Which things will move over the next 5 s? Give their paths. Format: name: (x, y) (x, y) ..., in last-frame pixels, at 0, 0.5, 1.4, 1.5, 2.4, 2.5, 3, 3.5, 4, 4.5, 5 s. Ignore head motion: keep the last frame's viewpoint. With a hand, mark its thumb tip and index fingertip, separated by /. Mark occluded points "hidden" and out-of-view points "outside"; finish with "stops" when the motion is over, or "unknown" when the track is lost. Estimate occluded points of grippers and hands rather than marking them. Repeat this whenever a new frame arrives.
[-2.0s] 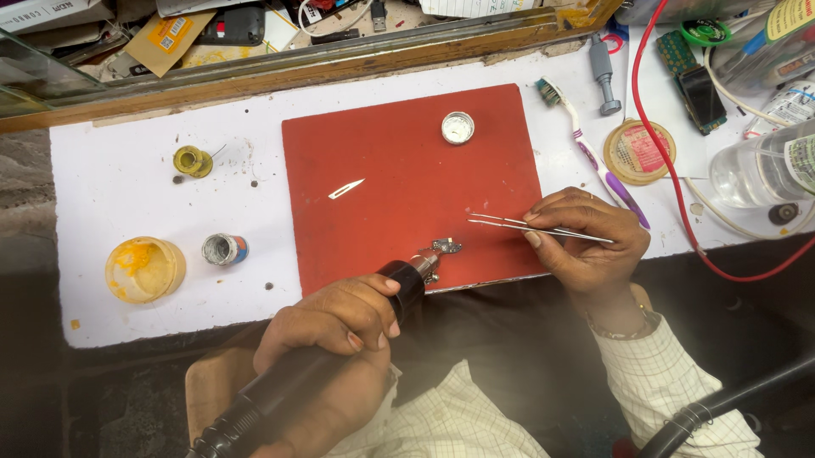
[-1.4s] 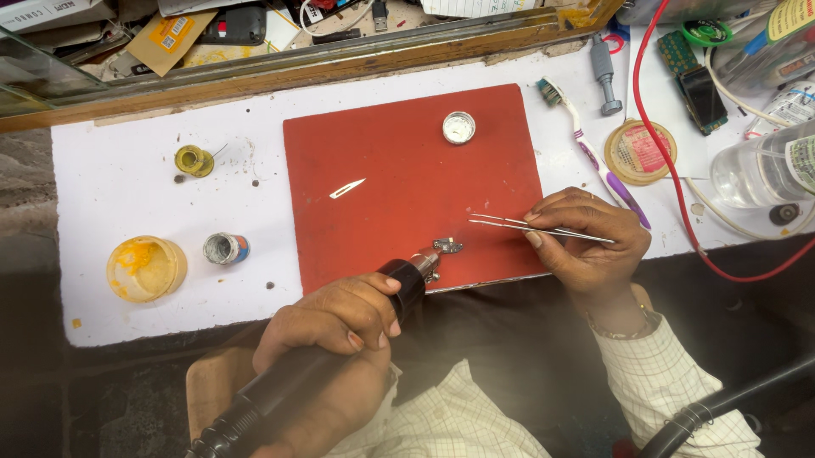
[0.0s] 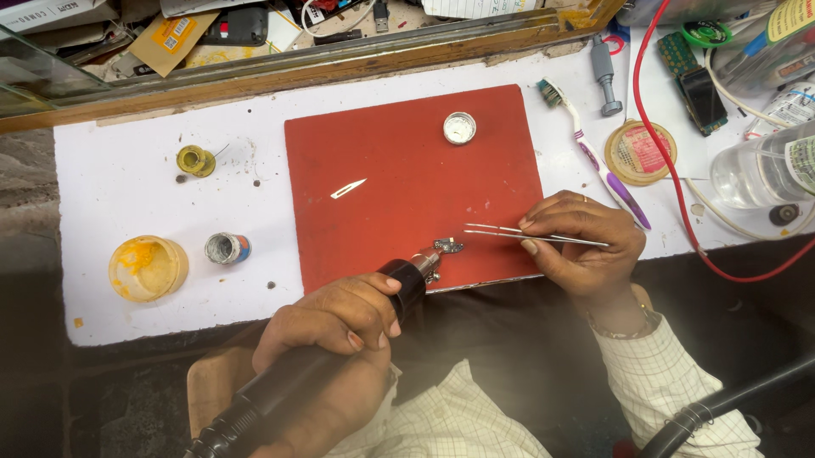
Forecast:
metal tweezers: (536, 237) (543, 241) (527, 259) (526, 260) (524, 257) stops
left hand: (257, 457)/(346, 349) (382, 328)/(346, 344) (298, 414)/(361, 360) (300, 411)/(361, 360) (298, 419)/(358, 360) (299, 418)/(357, 359) (294, 419)/(356, 361) (293, 422)/(355, 360) (295, 415)/(354, 362) stops
right hand: (527, 239)/(531, 225) (532, 241)/(533, 229) (519, 260)/(522, 250) (519, 261)/(521, 250) (514, 258)/(515, 247) stops

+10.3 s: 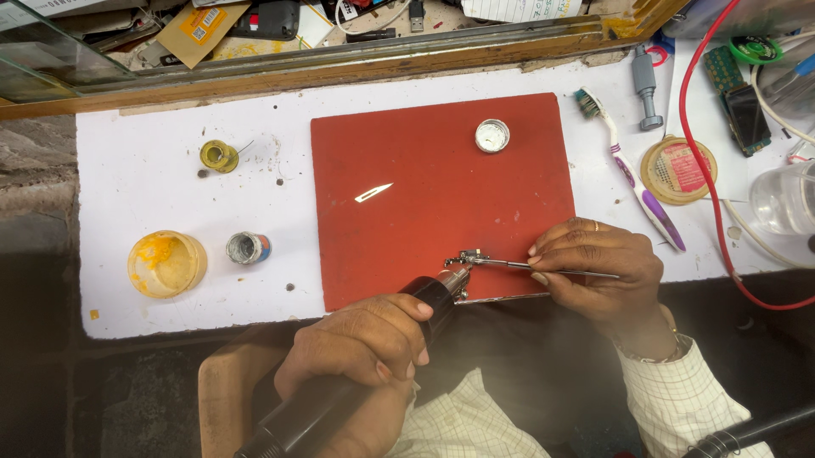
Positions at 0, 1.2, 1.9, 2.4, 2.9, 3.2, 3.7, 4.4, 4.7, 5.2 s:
left hand: (329, 447)/(375, 376) (332, 448)/(377, 375) (327, 452)/(376, 377) (337, 423)/(377, 372) (326, 439)/(376, 375) (340, 408)/(375, 365) (347, 406)/(374, 369) (316, 454)/(366, 370) (322, 451)/(371, 374) (332, 451)/(378, 374)

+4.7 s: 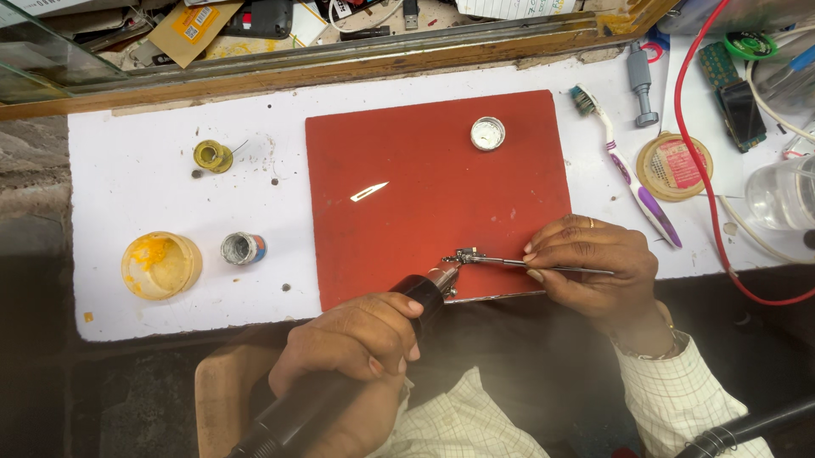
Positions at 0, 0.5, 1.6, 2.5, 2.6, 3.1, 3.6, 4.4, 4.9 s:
left hand: (321, 446)/(369, 370) (331, 446)/(376, 370) (395, 346)/(368, 357) (343, 398)/(370, 366) (340, 407)/(370, 366) (330, 422)/(371, 365) (338, 408)/(372, 364) (352, 401)/(370, 365) (385, 350)/(367, 357)

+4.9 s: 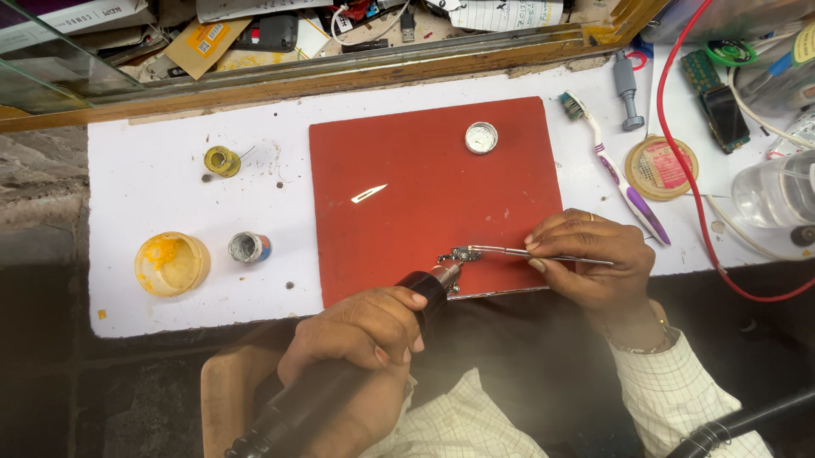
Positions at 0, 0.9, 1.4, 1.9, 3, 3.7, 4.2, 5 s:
black hot air gun handpiece: (353, 356) (335, 380) outside outside (691, 386) outside outside outside
metal tweezers: (541, 256) (557, 238) (546, 246) (579, 261) outside hidden hidden hidden
left hand: (388, 346)/(370, 354) (380, 350)/(354, 361) outside/(185, 452) outside outside/(811, 451) (574, 404)/(596, 403) (370, 328)/(360, 312) (354, 343)/(340, 327)
right hand: (533, 258)/(534, 247) (549, 242)/(555, 230) (542, 255)/(552, 237) (571, 270)/(567, 257) outside outside outside outside

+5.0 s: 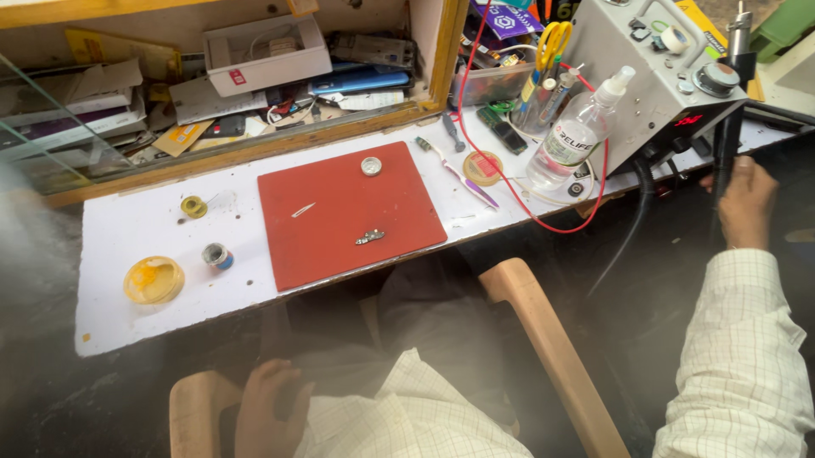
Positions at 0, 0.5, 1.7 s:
black hot air gun handpiece: (733, 95) (724, 140) hidden
metal tweezers: hidden (674, 184) (427, 185)
left hand: (309, 388)/(294, 373) (298, 425)/(294, 408) (274, 440)/(255, 426)
right hand: (748, 138)/(715, 160) (690, 179)/(678, 186) (430, 197)/(434, 182)

